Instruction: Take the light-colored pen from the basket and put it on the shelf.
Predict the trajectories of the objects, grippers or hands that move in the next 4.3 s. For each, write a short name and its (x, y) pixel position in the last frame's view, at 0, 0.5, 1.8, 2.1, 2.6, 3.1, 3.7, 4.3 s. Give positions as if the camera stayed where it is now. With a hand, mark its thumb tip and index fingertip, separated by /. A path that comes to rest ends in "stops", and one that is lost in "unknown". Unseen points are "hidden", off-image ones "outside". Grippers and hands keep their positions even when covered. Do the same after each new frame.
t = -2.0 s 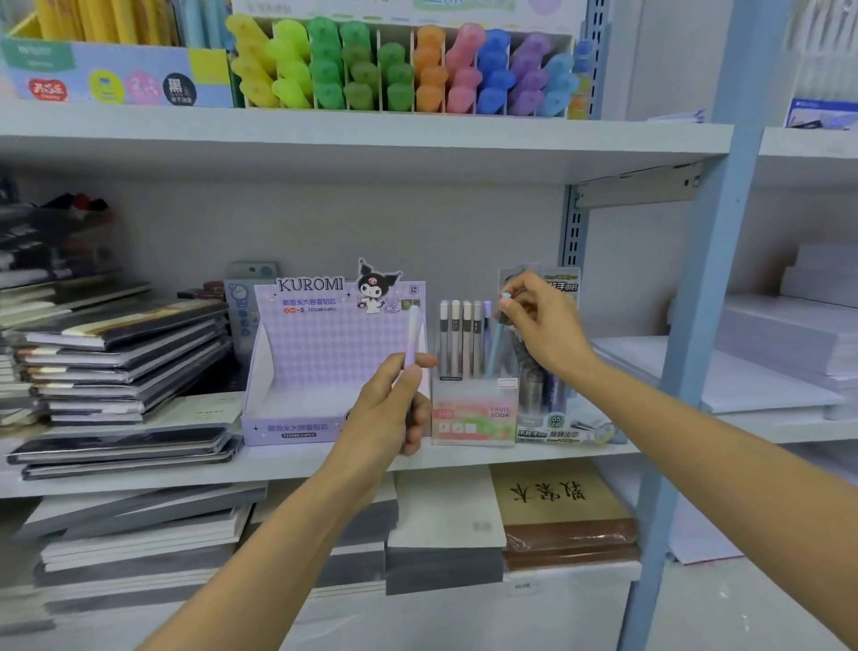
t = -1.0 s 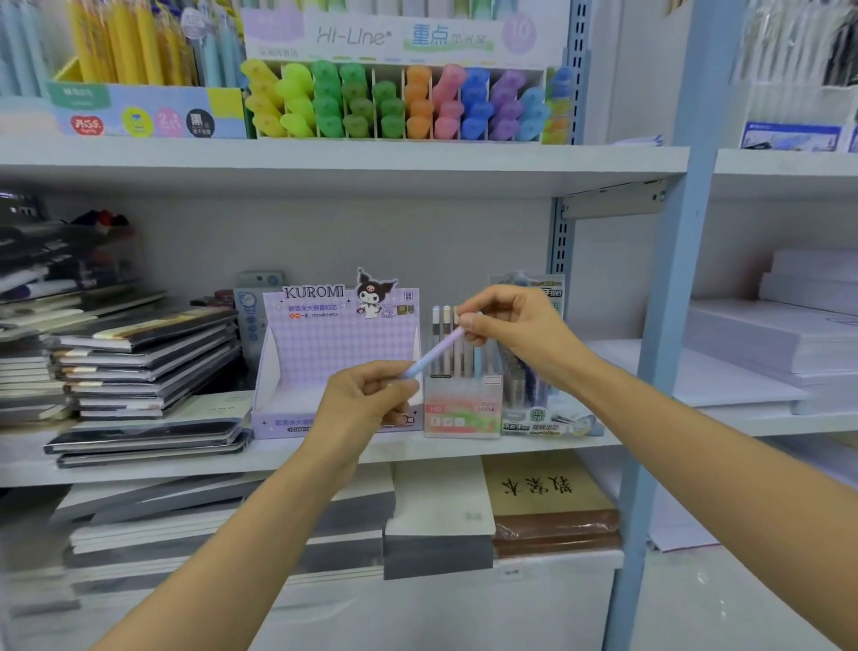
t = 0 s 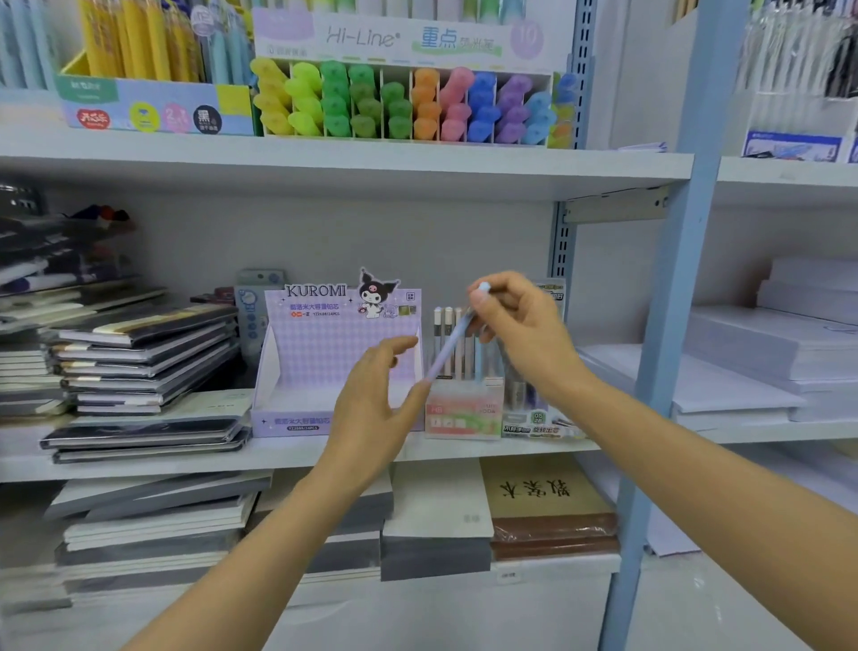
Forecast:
left hand: (426, 379)/(414, 336) (426, 418)/(417, 356) outside outside outside outside outside outside
right hand: (475, 297)/(469, 297) (462, 313)/(459, 314) (363, 639)/(362, 639) outside outside outside outside outside

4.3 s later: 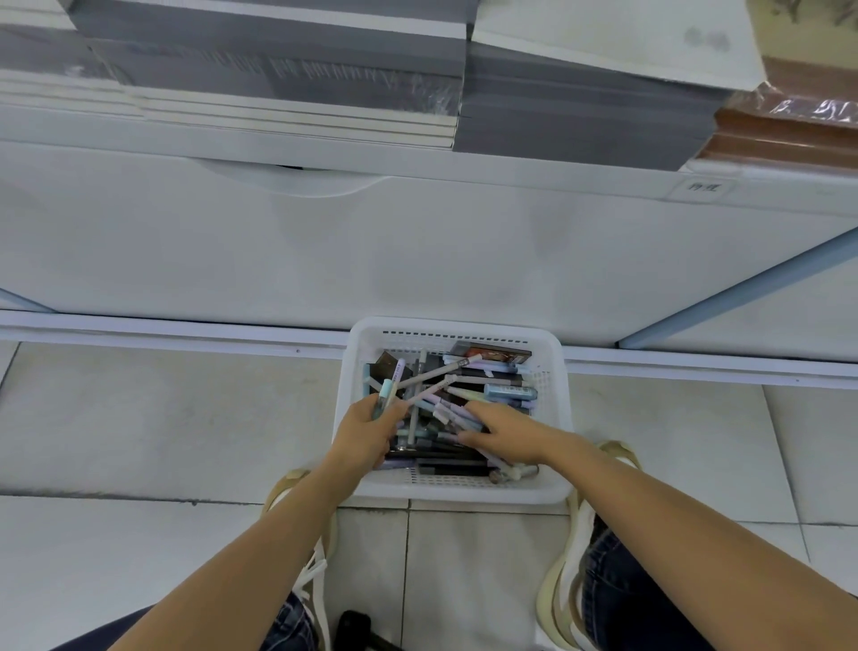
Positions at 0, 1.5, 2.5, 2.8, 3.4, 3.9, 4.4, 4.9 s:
mint green pen: (382, 399) (375, 294) hidden hidden hidden hidden hidden hidden
left hand: (405, 397)/(404, 414) (460, 284)/(455, 300) unknown
right hand: (454, 434)/(463, 433) (464, 241)/(440, 234) unknown

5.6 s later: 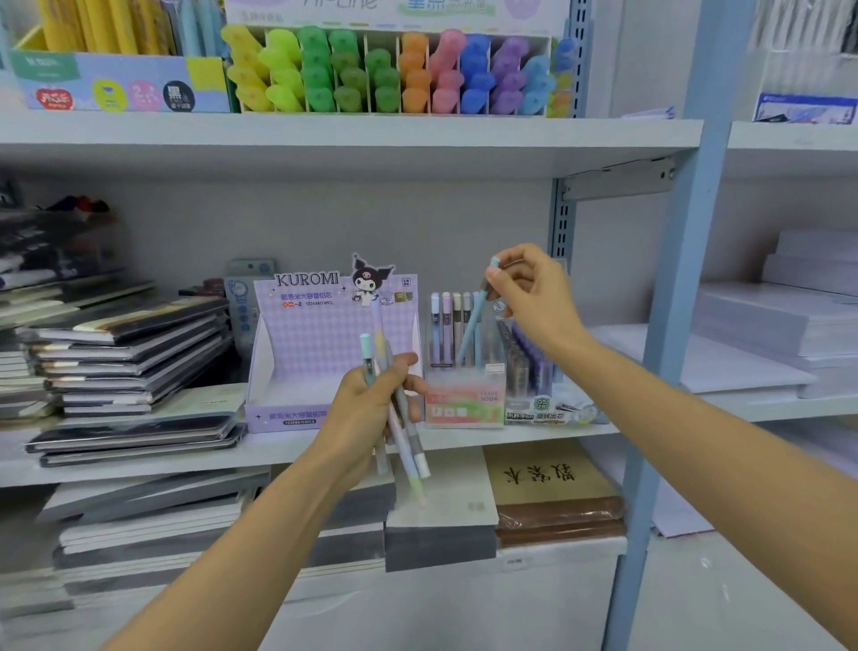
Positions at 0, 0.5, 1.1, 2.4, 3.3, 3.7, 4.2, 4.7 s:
light blue pen: (476, 311) (459, 327) stops
gray pen with white ends: (408, 419) (402, 421) (426, 446) (515, 450) (476, 325) stops
purple-yellow gradient pen: (382, 356) (383, 357) (412, 366) (438, 367) (410, 345) (418, 359) (429, 362) (448, 327)
pink-green gradient pen: (402, 443) (398, 448) (412, 474) (411, 461) (399, 428) (395, 444) (397, 451) (368, 443)
mint green pen: (373, 396) (371, 394) (390, 402) (405, 391) (384, 396) (388, 399) (391, 402) (348, 387)
left hand: (403, 362)/(421, 368) (399, 360)/(425, 363) (428, 371)/(459, 383) (469, 387)/(470, 394) (408, 358)/(438, 371) (412, 361)/(437, 381) (421, 364)/(445, 395) (380, 349)/(403, 365)
right hand: (492, 269)/(494, 267) (466, 297)/(467, 289) (431, 326)/(417, 327) (450, 359)/(435, 355) (480, 291)/(478, 292) (473, 297)/(478, 293) (454, 298)/(446, 292) (504, 294)/(496, 291)

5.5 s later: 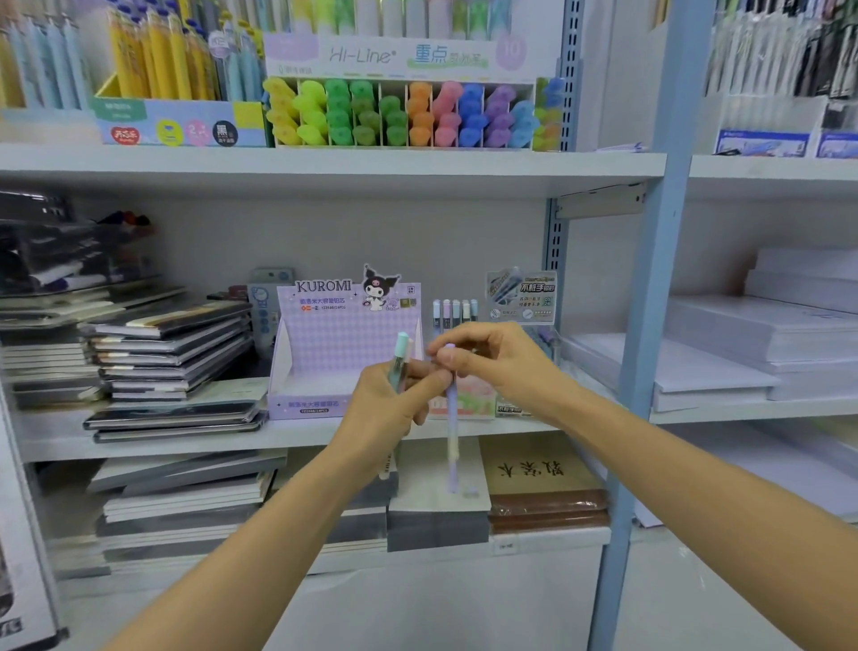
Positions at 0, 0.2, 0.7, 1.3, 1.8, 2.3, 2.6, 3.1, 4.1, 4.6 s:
purple-yellow gradient pen: (452, 419) (469, 338) (484, 333) (478, 337) (471, 346) stops
pink-green gradient pen: (395, 423) (404, 416) (402, 406) (412, 408) (414, 399) (446, 296) (456, 308) (450, 328) (441, 330) (437, 331)
mint green pen: (395, 376) (395, 396) (395, 393) (401, 401) (406, 398) (366, 389) (373, 395) (384, 398) (434, 328) (456, 331)
left hand: (446, 371)/(448, 385) (411, 376)/(430, 369) (416, 360)/(435, 367) (416, 371)/(437, 390) (426, 367)/(451, 382) (380, 354)/(395, 359) (376, 371)/(389, 383) (386, 372)/(408, 377) (422, 364)/(419, 348) (438, 408)/(439, 350)
right hand: (441, 354)/(427, 349) (500, 282)/(490, 271) (491, 295)/(486, 287) (473, 303)/(482, 306) (433, 320)/(424, 316) (478, 255)/(474, 257) (475, 272)/(473, 276) (455, 299)/(455, 301) (441, 298)/(430, 302) (459, 309)/(457, 311)

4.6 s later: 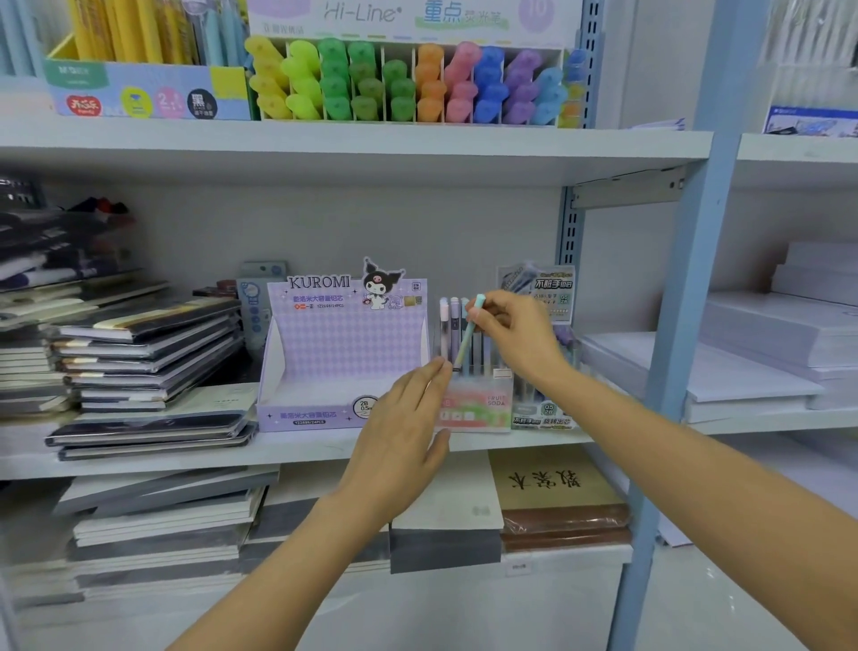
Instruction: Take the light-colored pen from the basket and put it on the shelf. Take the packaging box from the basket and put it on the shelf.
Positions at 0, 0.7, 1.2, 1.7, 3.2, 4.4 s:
left hand: (449, 422)/(450, 356) (448, 433)/(451, 367) outside/(371, 648) outside outside outside
right hand: (472, 309)/(468, 311) (464, 324)/(459, 299) (391, 645)/(381, 643) outside outside outside

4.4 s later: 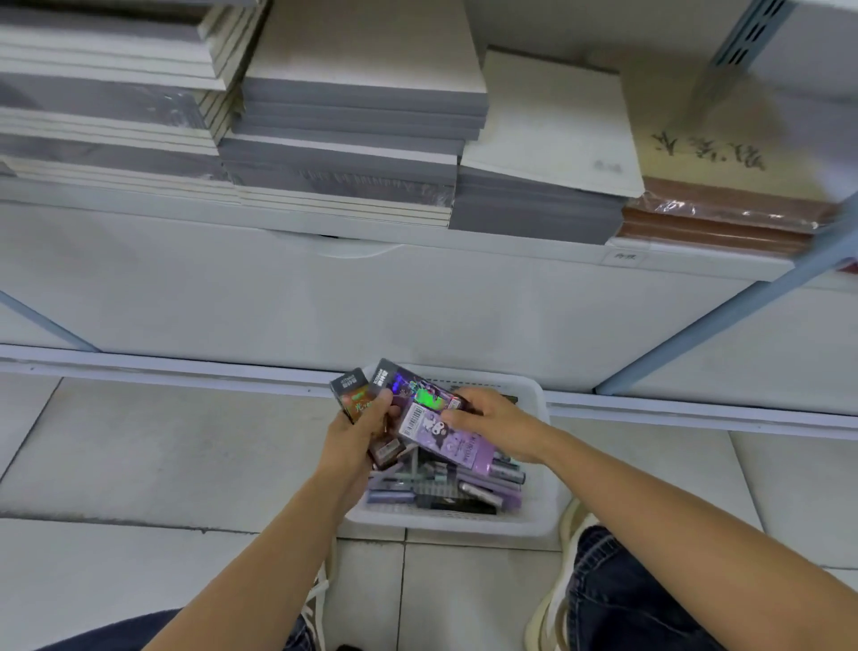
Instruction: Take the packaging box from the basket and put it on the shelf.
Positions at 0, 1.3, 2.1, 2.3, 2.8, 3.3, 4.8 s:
purple Kuromi lead box: (446, 439) (413, 123) outside outside outside outside hidden
black-purple holographic lead box: (418, 392) (234, 233) outside outside outside outside hidden
black-orange holographic lead box: (365, 416) (155, 19) outside outside outside outside outside
left hand: (391, 396)/(396, 399) (318, 141)/(285, 144) outside outside outside outside outside
right hand: (440, 415)/(437, 416) (465, 105)/(466, 27) outside outside outside outside unknown

